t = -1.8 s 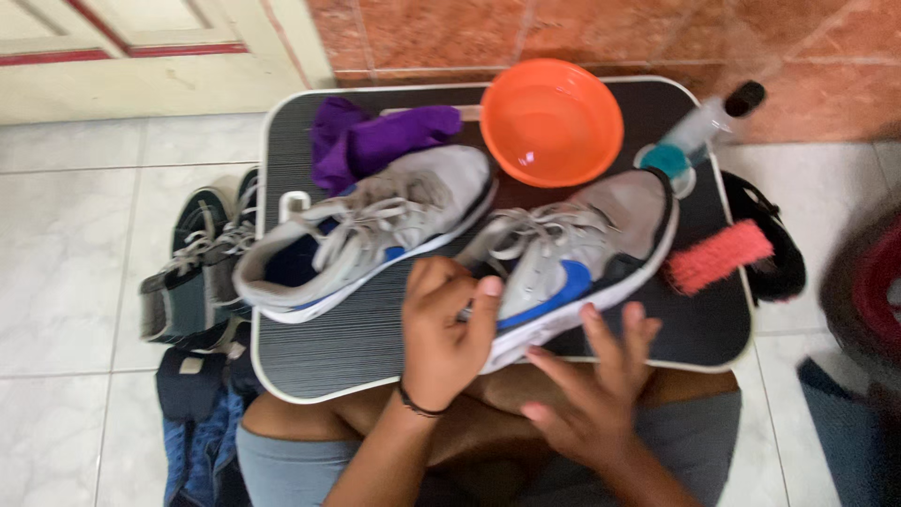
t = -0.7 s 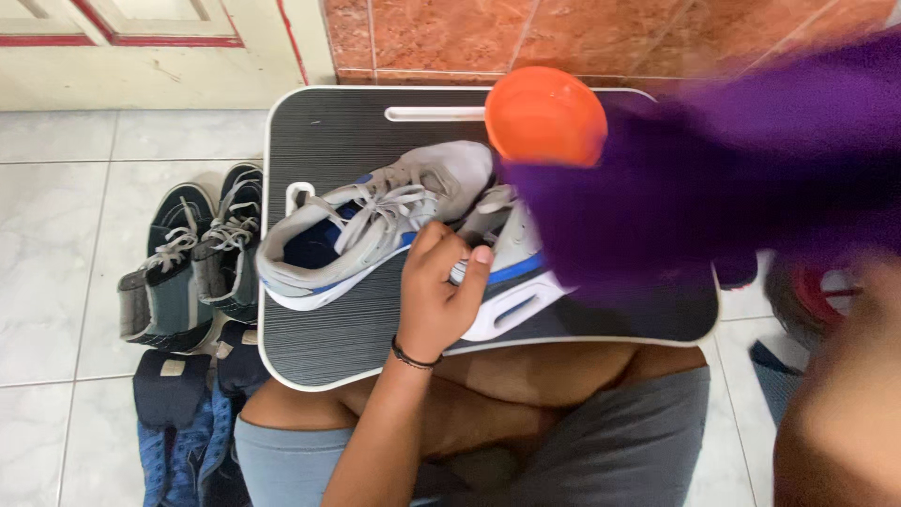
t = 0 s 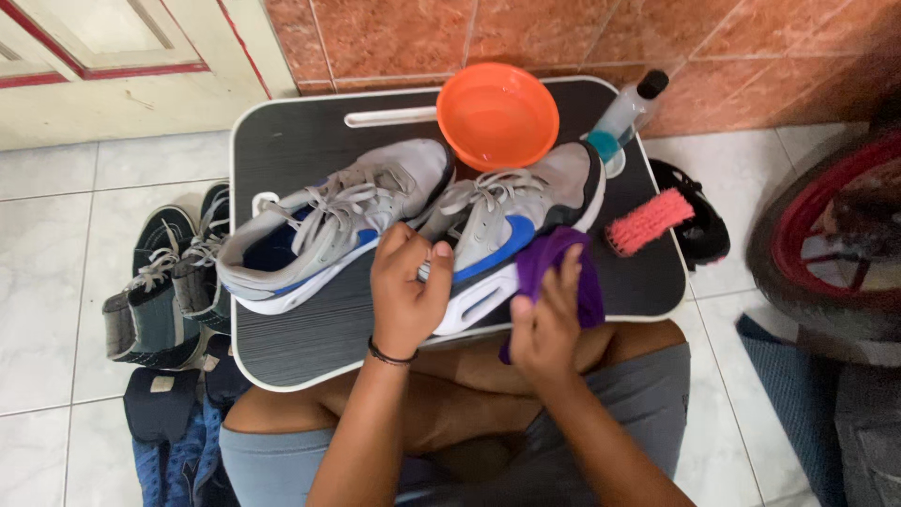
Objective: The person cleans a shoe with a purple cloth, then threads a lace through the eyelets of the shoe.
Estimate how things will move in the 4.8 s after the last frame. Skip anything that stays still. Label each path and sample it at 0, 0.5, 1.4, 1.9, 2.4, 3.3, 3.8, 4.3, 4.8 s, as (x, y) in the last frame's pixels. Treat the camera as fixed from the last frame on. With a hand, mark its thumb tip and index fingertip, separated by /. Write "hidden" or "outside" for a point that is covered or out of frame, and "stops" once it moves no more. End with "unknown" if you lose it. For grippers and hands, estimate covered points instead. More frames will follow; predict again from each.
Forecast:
purple cloth: (560, 279) (543, 282) (506, 292) (480, 318) (579, 265) (524, 263) (492, 257) (495, 254) (494, 246)
grey sneaker with blue swoosh: (510, 225) (503, 230) (517, 224) (514, 207) (512, 200) (508, 198) stops
left hand: (440, 240)/(426, 275) (427, 233)/(420, 272) (437, 240)/(419, 271) (435, 229)/(418, 261) (427, 218)/(430, 249) (474, 255)/(448, 231) (465, 250)/(456, 247) stops
right hand: (522, 300)/(542, 263) (499, 314)/(508, 310) (464, 330)/(470, 321) (471, 328)/(471, 323) (608, 253)/(592, 250) (506, 263)/(514, 253) (480, 262)/(478, 259) (483, 254)/(478, 256) (485, 238)/(479, 242)

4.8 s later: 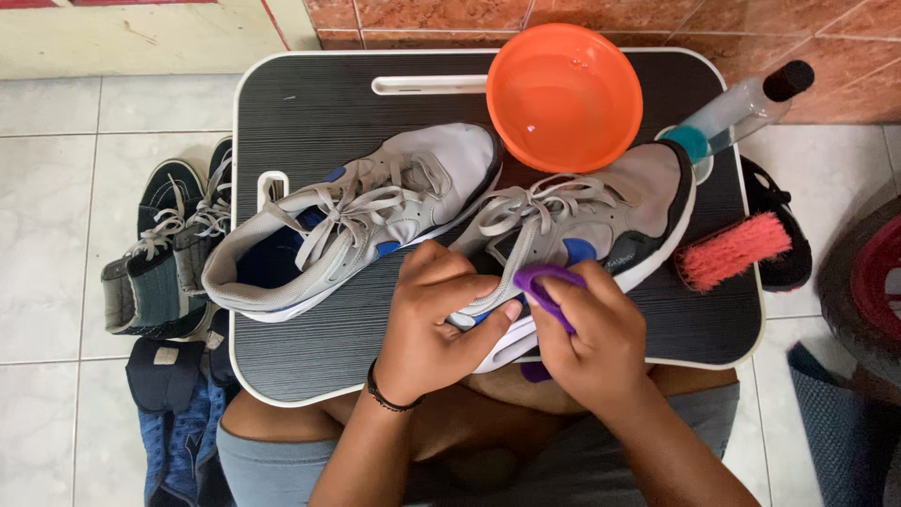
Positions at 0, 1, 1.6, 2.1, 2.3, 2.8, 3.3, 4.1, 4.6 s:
purple cloth: (546, 293) (546, 309) (552, 294) (594, 329) (594, 323) (567, 308) (541, 308) (554, 301) (540, 319)
left hand: (514, 302)/(503, 297) (528, 306)/(513, 298) (537, 309)/(520, 306) (531, 310)/(511, 289) (531, 306)/(507, 283) (529, 300)/(515, 277) (528, 297)/(523, 280) (539, 304)/(531, 291) (532, 300)/(524, 287)
right hand: (537, 287)/(528, 290) (533, 312)/(532, 307) (547, 297)/(542, 288) (582, 326)/(580, 313) (576, 324)/(592, 329) (549, 317)/(568, 317) (537, 316)/(531, 306) (541, 308)/(540, 294) (531, 330)/(525, 316)

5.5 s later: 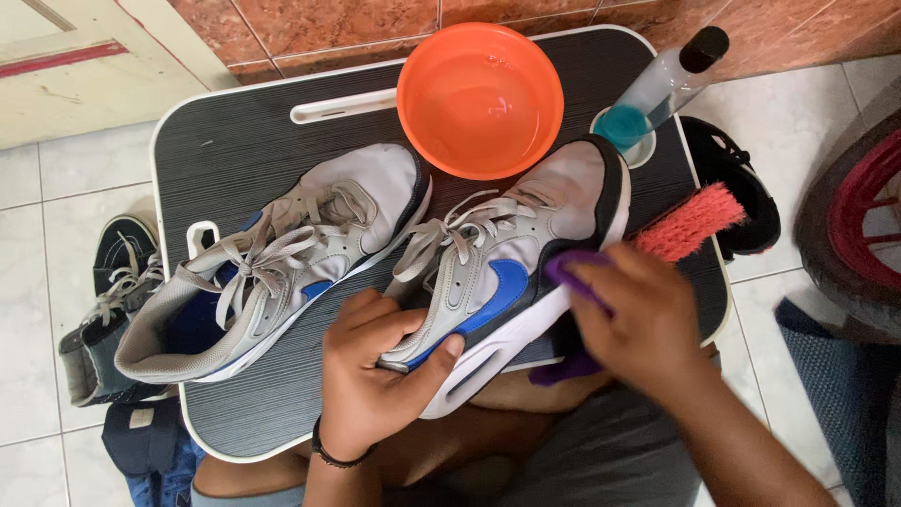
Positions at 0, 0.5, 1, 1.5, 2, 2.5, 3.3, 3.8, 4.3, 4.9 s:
purple cloth: (574, 303) (578, 305) (592, 310) (575, 300) (580, 302) (609, 277) (530, 329) (537, 328) (480, 367) (504, 347)
grey sneaker with blue swoosh: (507, 268) (507, 271) (506, 273) (503, 271) (504, 270) (504, 274) (505, 271) (498, 280) (488, 277) (487, 284)
left hand: (460, 334)/(432, 335) (462, 338)/(440, 340) (462, 338)/(440, 338) (460, 335)/(430, 340) (457, 333)/(432, 334) (460, 337)/(435, 341) (428, 320)/(432, 337) (427, 322)/(433, 347) (412, 318)/(396, 365) (404, 313)/(412, 368)
right hand: (570, 285)/(564, 265) (564, 273)/(542, 257) (574, 257)/(558, 233) (566, 304)/(556, 282) (569, 299)/(562, 279) (596, 265)/(591, 245) (519, 334)/(508, 313) (539, 315)/(536, 298) (476, 361)/(473, 336) (492, 349)/(488, 337)

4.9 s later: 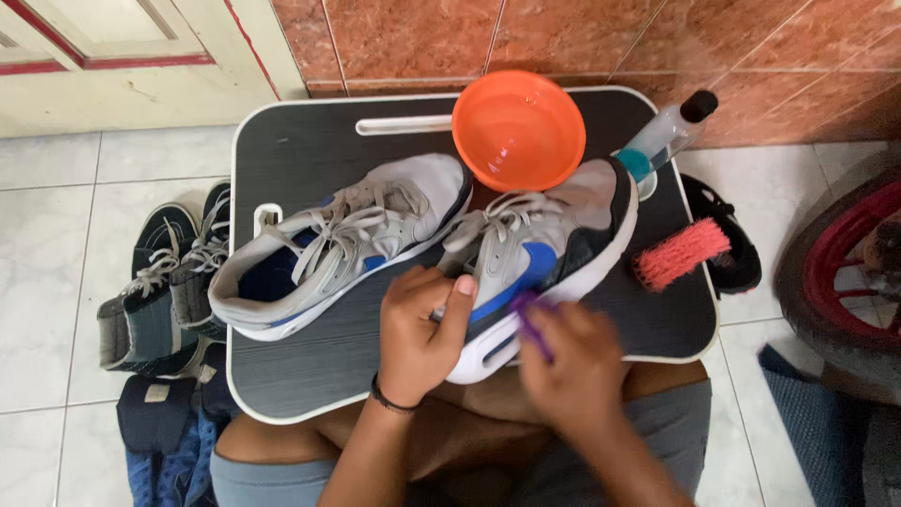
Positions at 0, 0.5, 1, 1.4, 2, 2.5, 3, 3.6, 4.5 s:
purple cloth: (532, 324) (580, 329) (565, 321) (644, 315) (623, 320) (617, 318) (619, 319) (629, 316) (628, 334)
grey sneaker with blue swoosh: (532, 256) (537, 261) (545, 262) (522, 293) (511, 304) (512, 301) (509, 310) (500, 312) (502, 315)
left hand: (462, 274)/(460, 325) (489, 294)/(471, 326) (490, 297)/(471, 329) (473, 331)/(447, 343) (478, 355)/(459, 329) (513, 378)/(470, 325) (530, 369)/(471, 337) (514, 360)/(452, 303) (535, 348)/(474, 318)
right hand: (521, 327)/(520, 314) (594, 257)/(598, 253) (569, 290)/(569, 274) (666, 270)/(663, 264) (630, 304)/(640, 288) (625, 305)/(640, 288) (625, 307)/(642, 292) (606, 306)/(644, 286) (627, 320)/(635, 302)

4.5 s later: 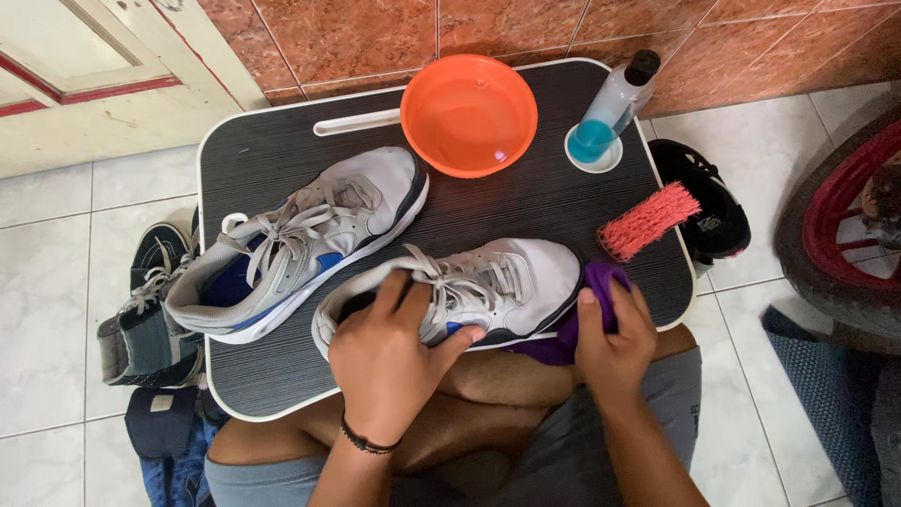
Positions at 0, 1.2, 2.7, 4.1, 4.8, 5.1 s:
purple cloth: (591, 307) (546, 330) (567, 316) (551, 340) (549, 338) (591, 315)
left hand: (485, 329)/(424, 304) (476, 319)/(432, 322) (477, 318)/(436, 320) (476, 318)/(439, 317) stops
right hand: (588, 293)/(596, 275) (544, 343)/(550, 314) (575, 338)/(561, 319) (559, 360)/(548, 359) (555, 351)/(552, 352) (594, 321)/(596, 299)

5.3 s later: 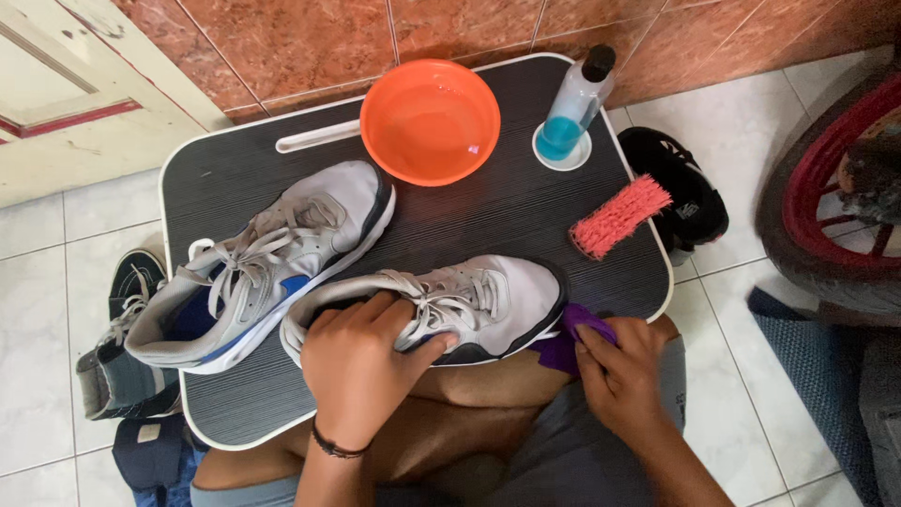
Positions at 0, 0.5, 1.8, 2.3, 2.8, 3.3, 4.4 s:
purple cloth: (574, 338) (662, 319) (558, 362) (542, 357) (513, 363) (519, 338) (514, 311)
grey sneaker with blue swoosh: (429, 313) (534, 326) (386, 322) (382, 316) (400, 318) (418, 310) (412, 289)
left hand: (457, 333)/(401, 333) (502, 331)/(440, 312) (339, 452)/(343, 334) (356, 417)/(297, 356) (351, 417)/(329, 374) (402, 431)/(369, 376) (375, 415)/(341, 359)
right hand: (582, 342)/(577, 327) (630, 406)/(628, 345) (571, 352)/(583, 314) (562, 350)/(559, 339) (513, 356)/(517, 316) (520, 328)/(527, 303) (512, 293)/(504, 268)

